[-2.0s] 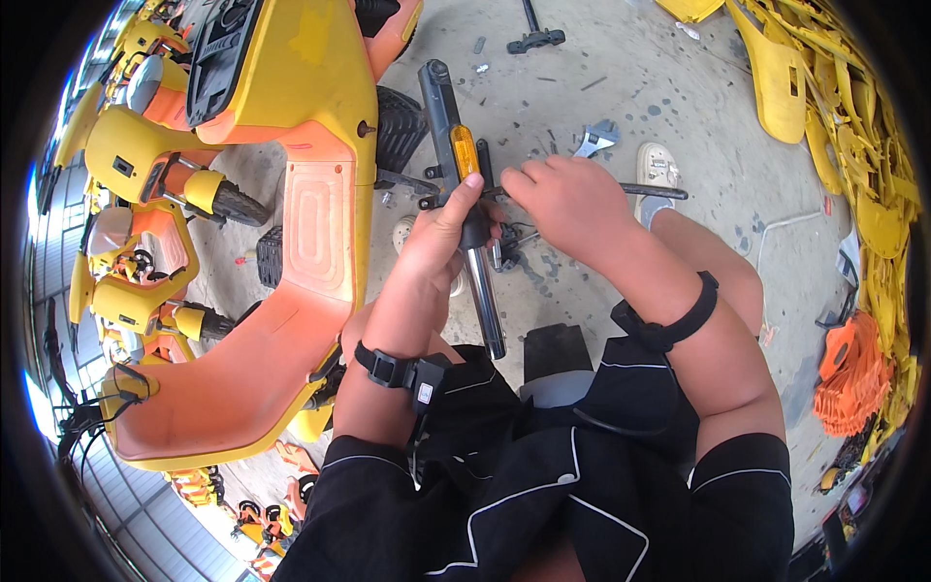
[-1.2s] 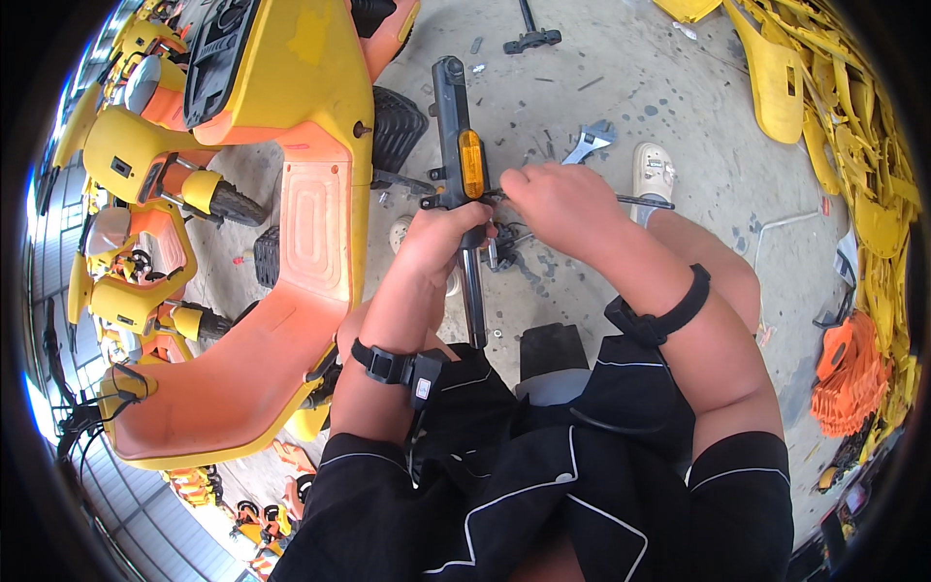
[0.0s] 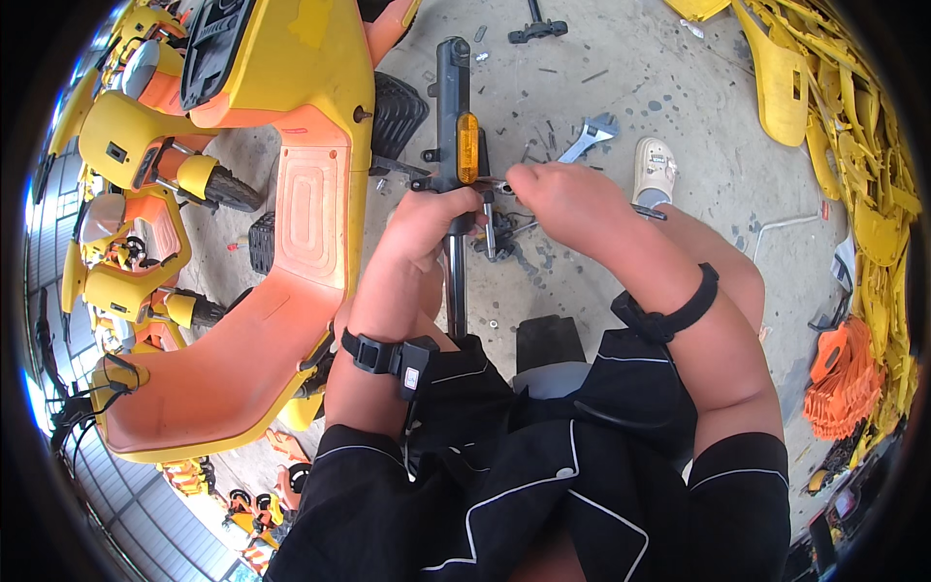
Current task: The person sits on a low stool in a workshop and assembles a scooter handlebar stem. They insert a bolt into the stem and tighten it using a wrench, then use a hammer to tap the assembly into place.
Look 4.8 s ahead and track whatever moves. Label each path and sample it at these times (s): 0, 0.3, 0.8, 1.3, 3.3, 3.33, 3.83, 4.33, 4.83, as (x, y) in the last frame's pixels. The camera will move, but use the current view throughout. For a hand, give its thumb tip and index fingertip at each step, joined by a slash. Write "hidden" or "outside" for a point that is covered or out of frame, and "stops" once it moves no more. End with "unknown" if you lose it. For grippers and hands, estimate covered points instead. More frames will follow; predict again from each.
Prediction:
black fork tube with orange reflector: (457, 172) (453, 166) (452, 164) (432, 154) (415, 149) (410, 147) (426, 141) (438, 141) (451, 163)
long black-handled wrench: (611, 205) (610, 202) (612, 178) (533, 150) (610, 192) (613, 195) (557, 203) (577, 212) (589, 214)
left hand: (477, 196)/(480, 193) (474, 193)/(475, 185) (472, 189)/(477, 183) (457, 178)/(458, 148) (464, 170)/(421, 103) (462, 169)/(418, 105) (435, 138)/(434, 137) (475, 161)/(449, 126) (494, 168)/(468, 138)
right hand: (536, 195)/(536, 189) (530, 193)/(529, 185) (525, 188)/(513, 180) (504, 153)/(509, 152) (498, 164)/(502, 149) (498, 161)/(504, 145) (507, 111)/(501, 127) (506, 125)/(508, 138) (507, 128)/(510, 137)

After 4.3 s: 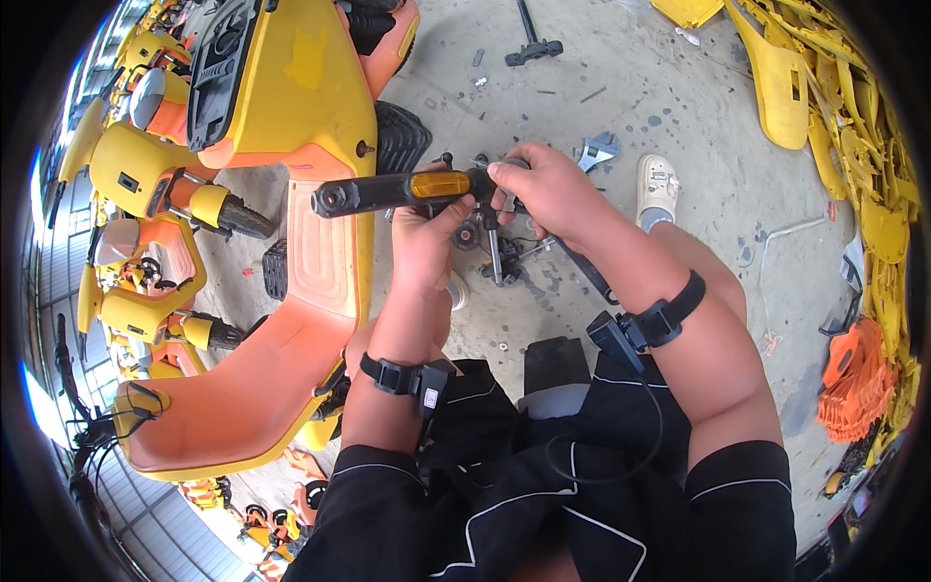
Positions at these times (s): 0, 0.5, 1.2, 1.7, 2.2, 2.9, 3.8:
black fork tube with orange reflector: (432, 185) (444, 208) (437, 219) (427, 224) (423, 243) (417, 204) (427, 209)
long black-handled wrench: (567, 249) (580, 251) (558, 244) (546, 268) (550, 281) (540, 245) (589, 200)
left hand: (468, 203)/(443, 168) (485, 211)/(459, 183) (478, 215)/(454, 187) (467, 228)/(444, 197) (469, 246)/(447, 213) (457, 197)/(435, 178) (468, 205)/(449, 184)
right hand: (495, 169)/(499, 179) (496, 171)/(502, 177) (501, 167)/(495, 190) (504, 172)/(493, 201) (494, 199)/(496, 206) (483, 166)/(483, 181) (488, 183)/(499, 175)

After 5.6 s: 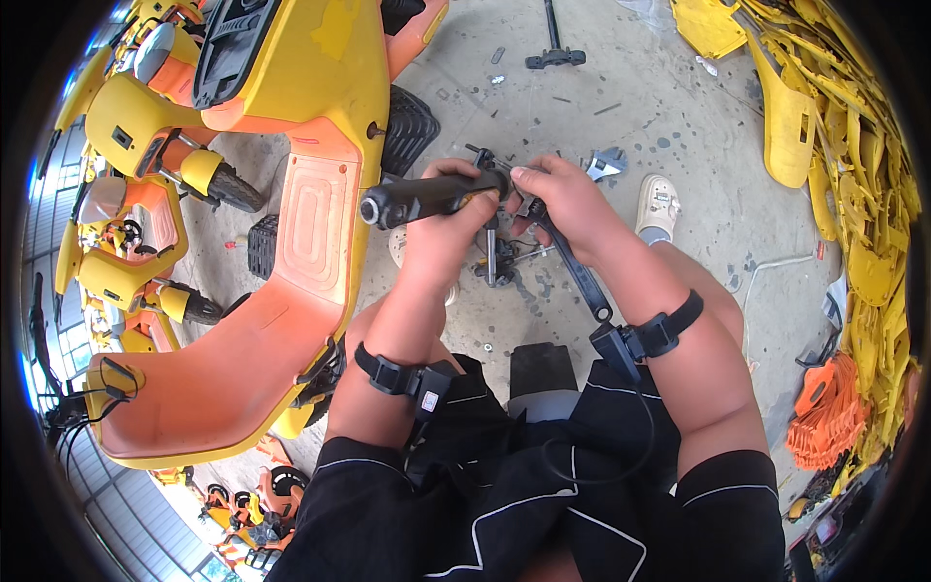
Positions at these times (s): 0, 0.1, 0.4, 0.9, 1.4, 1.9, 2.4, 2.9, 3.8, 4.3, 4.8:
black fork tube with orange reflector: (448, 194) (448, 195) (451, 199) (446, 196) (448, 198) (457, 206) (460, 211) (444, 194) (452, 197) stops
long black-handled wrench: (563, 247) (563, 247) (562, 252) (609, 219) (563, 254) (561, 260) (559, 262) (603, 227) (553, 252) (556, 256) (604, 223)
left hand: (492, 199)/(475, 174) (495, 202)/(478, 175) (500, 206)/(483, 177) (494, 207)/(478, 180) (494, 208)/(478, 179) (499, 215)/(482, 179) (496, 218)/(484, 185) (491, 204)/(475, 179) (495, 205)/(477, 176) stops
right hand: (519, 170)/(517, 181) (519, 169)/(516, 182) (521, 167)/(515, 184) (514, 185)/(533, 182) (515, 173)/(513, 185) (521, 172)/(506, 191) (521, 175)/(508, 193) (511, 191)/(527, 187) (517, 170)/(513, 186) (520, 174)/(514, 189) (514, 186)/(526, 179)

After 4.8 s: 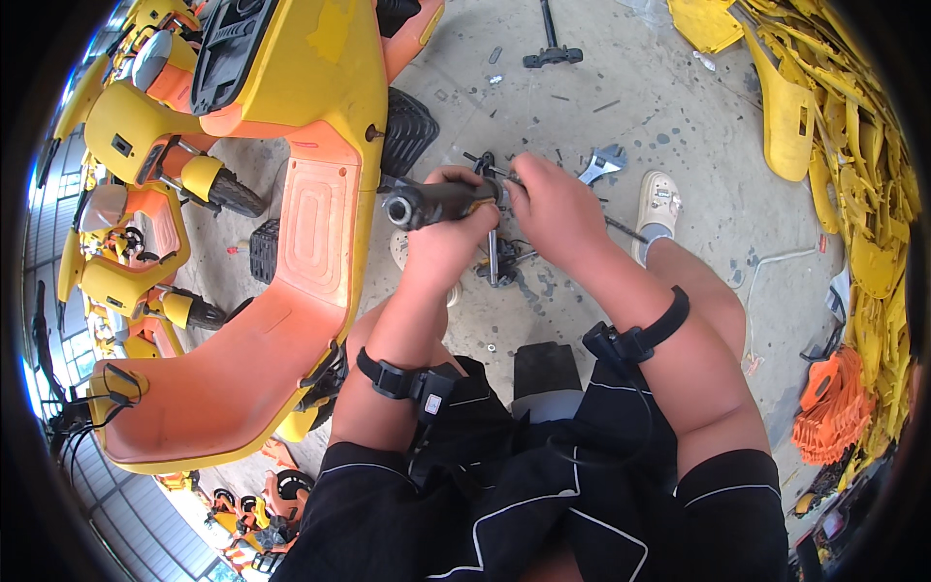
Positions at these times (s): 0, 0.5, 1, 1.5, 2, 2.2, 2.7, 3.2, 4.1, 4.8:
long black-handled wrench: (605, 220) (568, 254) (560, 254) (539, 190) (558, 252) (562, 255) (608, 229) (556, 257) (560, 254) (598, 203)
right hand: (514, 185)/(526, 177) (511, 176)/(511, 187) (518, 174)/(511, 190) (513, 183)/(524, 183) (513, 173)/(512, 183) (517, 172)/(515, 184) (516, 183)/(527, 176) (513, 175)/(506, 190) (515, 174)/(511, 189) (515, 195)/(518, 184)

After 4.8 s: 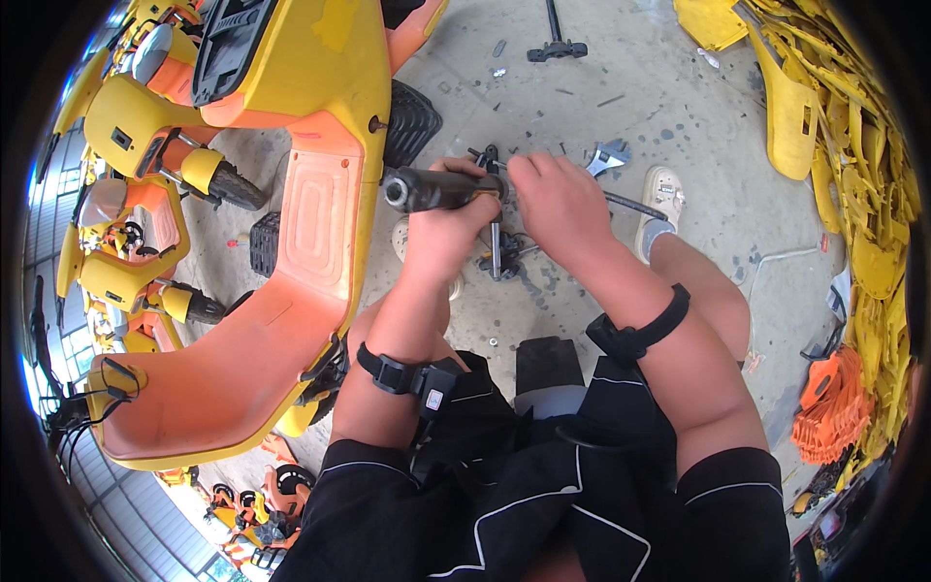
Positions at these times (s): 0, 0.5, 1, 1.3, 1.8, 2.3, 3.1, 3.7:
long black-handled wrench: (607, 196) (581, 260) (567, 246) (541, 180) (578, 255) (563, 252) (576, 250) (608, 207)
right hand: (523, 187)/(527, 176) (516, 175)/(520, 180) (519, 170)/(513, 180) (518, 175)/(523, 172) (512, 169)/(514, 172) (523, 162)/(515, 179) (518, 168)/(519, 175) (517, 179)/(529, 169)

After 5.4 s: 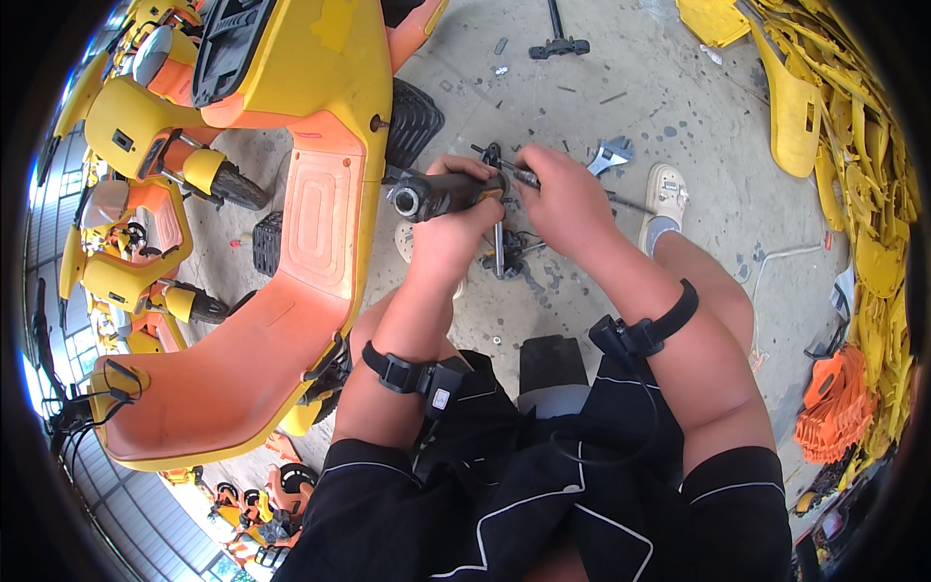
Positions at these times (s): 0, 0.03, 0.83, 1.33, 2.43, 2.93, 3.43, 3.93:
black fork tube with orange reflector: (455, 192) (456, 192) (481, 202) stops
long black-handled wrench: (607, 196) (604, 189) (582, 233) (570, 231) stops
left hand: (496, 207)/(482, 175) (496, 207)/(481, 175) (514, 220)/(504, 190) (516, 219)/(505, 190) (520, 219)/(509, 188) (514, 220)/(507, 189) stops

